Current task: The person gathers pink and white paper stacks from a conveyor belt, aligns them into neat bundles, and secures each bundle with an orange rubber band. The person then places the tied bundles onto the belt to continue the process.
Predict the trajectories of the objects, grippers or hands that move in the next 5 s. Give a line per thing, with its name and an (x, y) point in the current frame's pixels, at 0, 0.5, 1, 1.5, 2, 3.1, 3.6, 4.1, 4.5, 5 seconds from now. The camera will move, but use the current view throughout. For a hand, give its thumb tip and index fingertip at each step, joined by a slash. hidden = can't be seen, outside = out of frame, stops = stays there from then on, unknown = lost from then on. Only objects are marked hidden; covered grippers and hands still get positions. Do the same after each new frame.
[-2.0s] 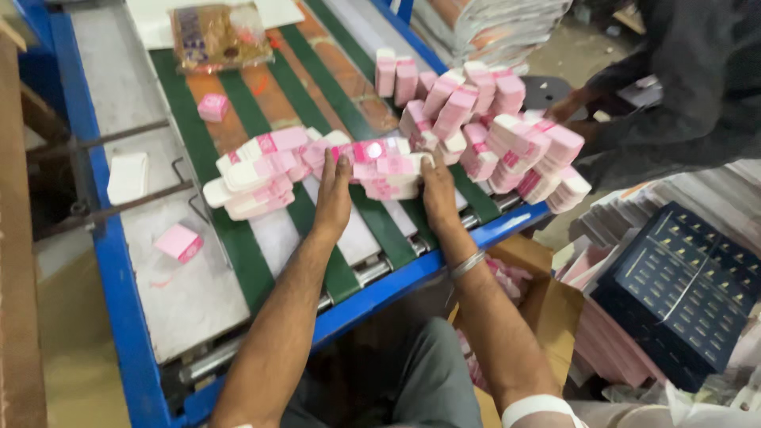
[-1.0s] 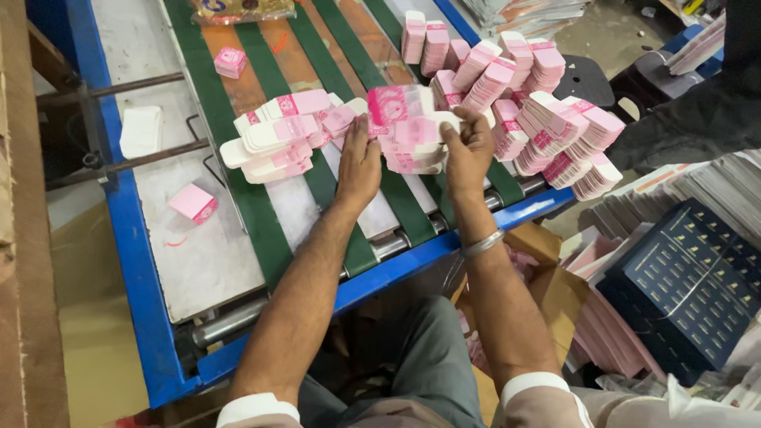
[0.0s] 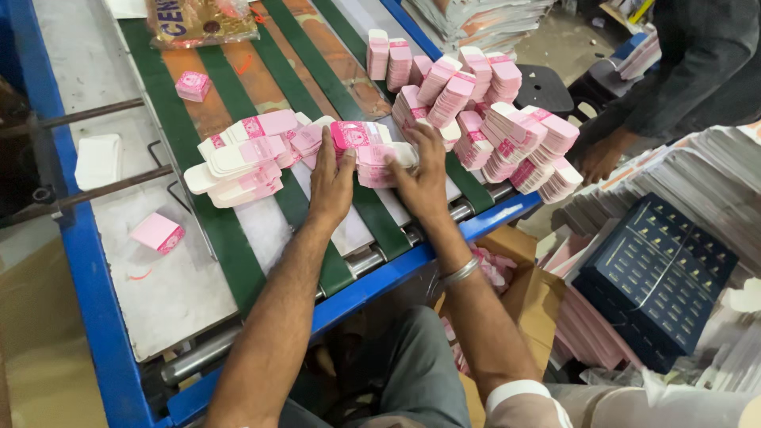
thick stack of pink and white paper cartons: (373, 152) (365, 153) (362, 154) (360, 155) (360, 155) (356, 151) (358, 150) (345, 148) (347, 148) (343, 164)
left hand: (351, 151)/(324, 127) (349, 151)/(325, 130) (348, 150)/(326, 132) (345, 150)/(327, 125) (344, 148)/(339, 130) (339, 153)/(345, 145) (332, 149)/(336, 131) (334, 165)/(326, 129) (337, 167)/(327, 127) (331, 188)/(318, 150)
right hand: (388, 160)/(408, 132) (379, 201)/(366, 139) (384, 195)/(365, 141) (382, 195)/(363, 139) (384, 196)/(364, 137) (377, 178)/(363, 135) (372, 168)/(367, 140) (363, 164)/(354, 127) (366, 165)/(355, 128) (372, 178)/(351, 136)

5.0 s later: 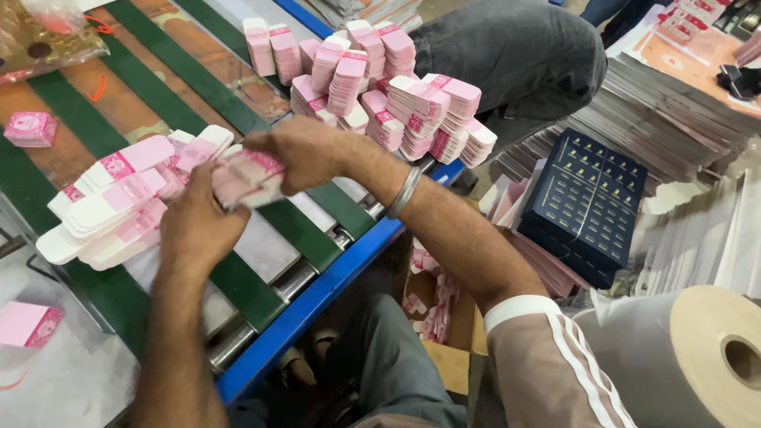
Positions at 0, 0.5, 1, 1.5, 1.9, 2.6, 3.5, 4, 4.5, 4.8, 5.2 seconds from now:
thick stack of pink and white paper cartons: (247, 180) (232, 247) (214, 264) (239, 250) (243, 248) (244, 245) (244, 238) stops
left hand: (242, 209)/(216, 170) (241, 287)/(200, 242) (240, 285)/(201, 247) (242, 288)/(200, 259) (253, 284)/(208, 244) (253, 289)/(187, 234) (256, 274)/(192, 229) (256, 272)/(189, 228) (256, 269)/(201, 235) (259, 269)/(193, 235) (268, 265)/(215, 253)
right hand: (283, 188)/(246, 148) (271, 256)/(234, 223) (249, 286)/(219, 237) (281, 264)/(251, 201) (262, 272)/(249, 196) (267, 273)/(260, 190) (262, 265)/(263, 184) (260, 264)/(259, 184) (259, 261)/(260, 183) (260, 262)/(257, 187) (267, 255)/(261, 200)

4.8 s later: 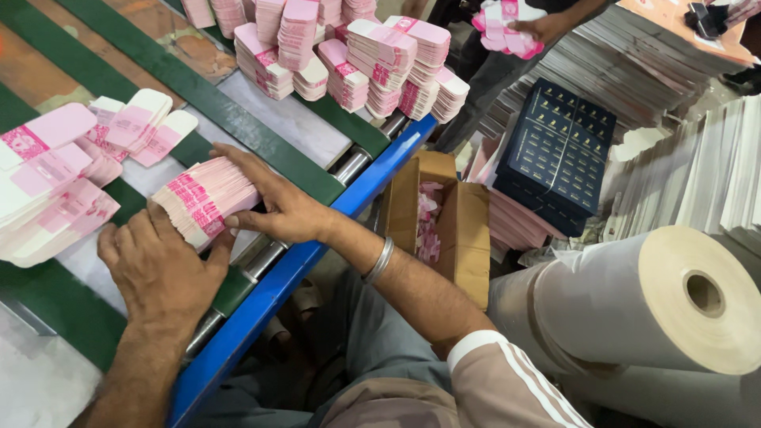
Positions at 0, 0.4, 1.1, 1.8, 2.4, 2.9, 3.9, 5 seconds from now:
thick stack of pink and white paper cartons: (207, 201) (214, 200) (228, 192) (232, 199) stops
left hand: (230, 235)/(152, 202) (239, 231)/(180, 221) (246, 231)/(188, 181) (247, 234)/(196, 195) stops
right hand: (228, 226)/(218, 146) (236, 220)/(224, 161) (242, 214)/(238, 160) (248, 224)/(243, 167) stops

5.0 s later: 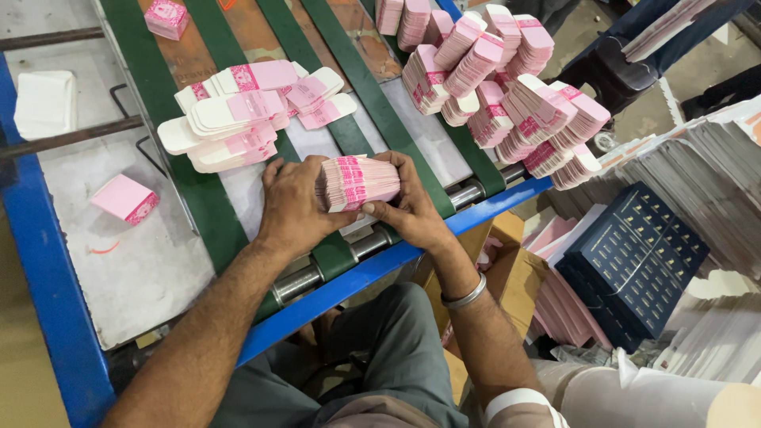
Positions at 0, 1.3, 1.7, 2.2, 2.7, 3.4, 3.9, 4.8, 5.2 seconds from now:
small bunch of pink and white paper cartons: (313, 88) (313, 88) (313, 88) (313, 88) (313, 88) (313, 88) (313, 88) (310, 75) (353, 117)
right hand: (364, 208)/(375, 159) (365, 207)/(375, 159) (364, 207)/(375, 159) (364, 207)/(376, 158) (364, 207)/(375, 157) (364, 207)/(376, 159) (357, 105)/(353, 65) (331, 83)/(321, 63) (398, 116)/(383, 96)

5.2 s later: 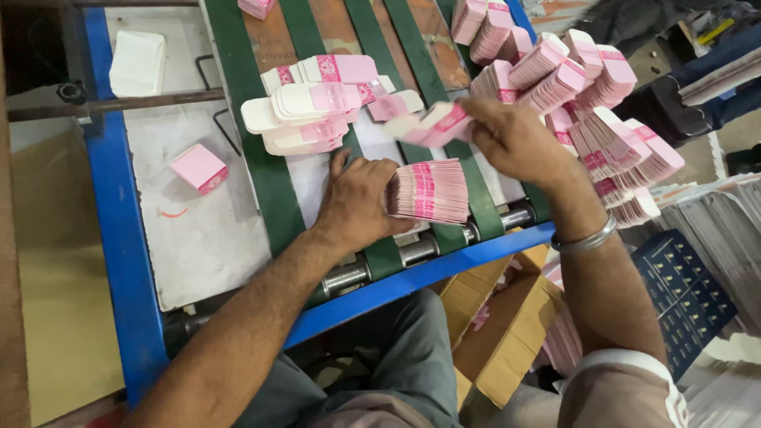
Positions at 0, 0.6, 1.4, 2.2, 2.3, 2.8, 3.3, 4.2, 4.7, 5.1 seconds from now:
small bunch of pink and white paper cartons: (433, 125) (432, 162) hidden hidden hidden hidden hidden hidden hidden hidden
left hand: (410, 231)/(398, 174) (413, 229)/(401, 175) (418, 227)/(398, 145) (416, 224)/(394, 167) (417, 222)/(393, 159) (409, 216)/(389, 157) (412, 226)/(394, 167) (412, 220)/(404, 167) (408, 200)/(408, 166) (403, 196)/(405, 160)
right hand: (475, 130)/(464, 108) (459, 171)/(440, 149) (488, 156)/(449, 152) (461, 197)/(448, 151) (435, 210)/(450, 150) (427, 209)/(458, 150) (426, 215)/(446, 169) (423, 225)/(447, 162) (494, 203)/(472, 146) (504, 210)/(508, 155)

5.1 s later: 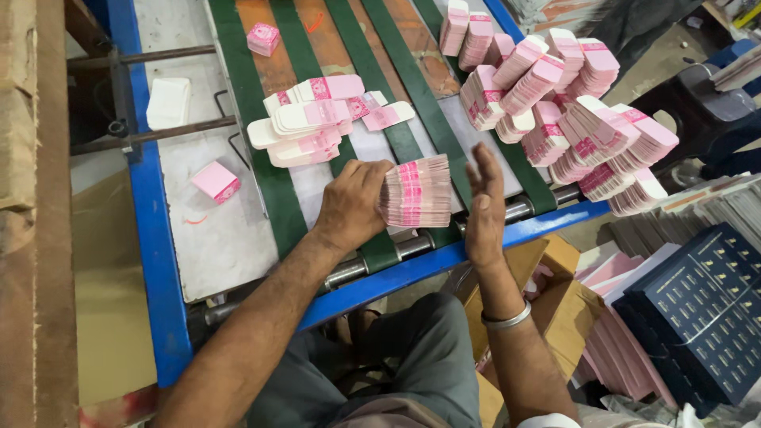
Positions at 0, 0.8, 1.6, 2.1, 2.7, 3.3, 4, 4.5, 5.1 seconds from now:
right hand: (483, 199)/(486, 149) (414, 243)/(417, 225) (411, 242)/(410, 222) (407, 244)/(406, 226) (410, 243)/(404, 225) (400, 241)/(408, 216) (403, 240)/(405, 222) (401, 241)/(414, 217) (400, 241)/(406, 214)

